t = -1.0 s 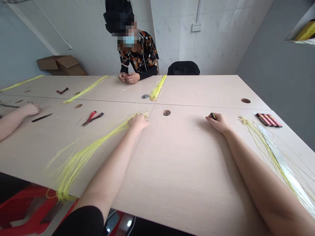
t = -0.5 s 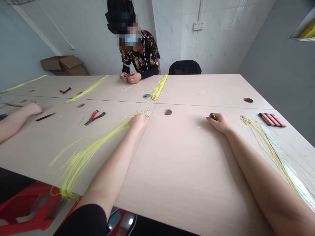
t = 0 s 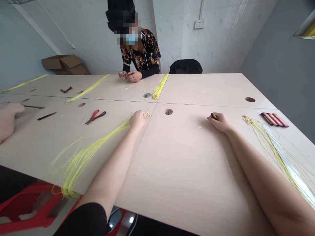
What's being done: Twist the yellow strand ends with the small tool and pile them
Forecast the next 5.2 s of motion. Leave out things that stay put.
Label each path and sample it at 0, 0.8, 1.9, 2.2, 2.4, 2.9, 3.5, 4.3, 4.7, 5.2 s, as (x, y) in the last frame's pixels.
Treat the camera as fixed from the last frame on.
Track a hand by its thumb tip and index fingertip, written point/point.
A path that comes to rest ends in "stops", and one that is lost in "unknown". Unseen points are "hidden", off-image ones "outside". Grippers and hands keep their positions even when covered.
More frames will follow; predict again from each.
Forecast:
black and yellow lighter: (214, 116) (214, 116) (214, 117) (213, 116) (213, 117) (214, 117) (213, 117) (195, 123) (192, 128) (189, 131)
left hand: (143, 116)/(144, 116) (145, 118)/(148, 119) (152, 110)/(153, 111) (173, 121)/(174, 122) (179, 130)/(181, 131) (195, 143)/(195, 146) (184, 127)/(181, 127) (182, 124)/(178, 126) stops
right hand: (208, 118)/(215, 121) (208, 118)/(215, 121) (208, 118)/(215, 122) (208, 118)/(215, 121) (208, 118)/(215, 121) (207, 118)/(215, 121) (208, 118)/(215, 121) (186, 128)/(187, 129) (183, 130)/(184, 128) (184, 129)/(184, 129)

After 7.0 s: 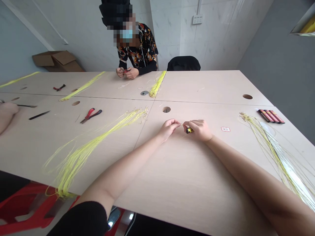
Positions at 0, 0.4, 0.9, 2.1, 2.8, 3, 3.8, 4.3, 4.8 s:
black and yellow lighter: (190, 130) (191, 129) (190, 130) (191, 128) (195, 123) stops
right hand: (190, 127)/(185, 129) (189, 126)/(186, 126) (188, 129)/(185, 129) (187, 127)/(185, 126) (186, 122)/(185, 123) stops

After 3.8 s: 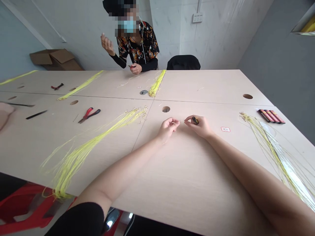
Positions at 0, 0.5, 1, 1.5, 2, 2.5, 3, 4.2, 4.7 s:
short yellow strand loop: (181, 122) (182, 123) (182, 124) (184, 127) stops
left hand: (182, 122)/(178, 124) (183, 123)/(180, 125) (183, 125)/(180, 126) (181, 128)/(180, 128) (181, 134)/(185, 121) (186, 130)/(178, 131) (185, 129)/(182, 133) (183, 127)/(182, 132) (183, 128)/(182, 133)
right hand: (185, 122)/(185, 123) (183, 124)/(183, 124) (185, 123)/(184, 125) (186, 125)/(188, 128) stops

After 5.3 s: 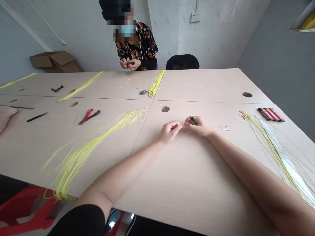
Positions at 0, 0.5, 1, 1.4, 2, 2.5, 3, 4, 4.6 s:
black and yellow lighter: (193, 121) (192, 120) (192, 121) (192, 122) (192, 122) (193, 120) (196, 116) (185, 127) (183, 127)
short yellow strand loop: (183, 125) (185, 126) (192, 153) (198, 167) (202, 177) (178, 122) (178, 120) (177, 123) (179, 123)
left hand: (182, 125)/(181, 130) (183, 129)/(184, 132) (193, 153)/(188, 148) (194, 162)/(192, 158) (196, 170)/(199, 171) (178, 120)/(180, 124) (178, 120)/(180, 123) (176, 123)/(176, 129) (177, 123)/(177, 128)
right hand: (185, 125)/(186, 127) (185, 125)/(186, 127) (185, 126)/(186, 127) (185, 126)/(185, 128) (185, 127)/(185, 128) (185, 124)/(186, 126) (188, 118)/(191, 121) (182, 128)/(181, 130) (177, 131)/(182, 133)

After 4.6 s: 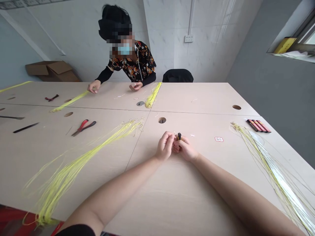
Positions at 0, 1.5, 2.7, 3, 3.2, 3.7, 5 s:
right hand: (174, 143)/(178, 145) (176, 137)/(179, 148) stops

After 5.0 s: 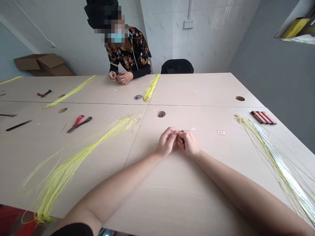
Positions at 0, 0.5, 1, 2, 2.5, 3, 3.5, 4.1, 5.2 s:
right hand: (178, 132)/(183, 143) (179, 130)/(182, 142) (179, 130)/(182, 141) (184, 128)/(182, 139) (181, 131)/(182, 140) stops

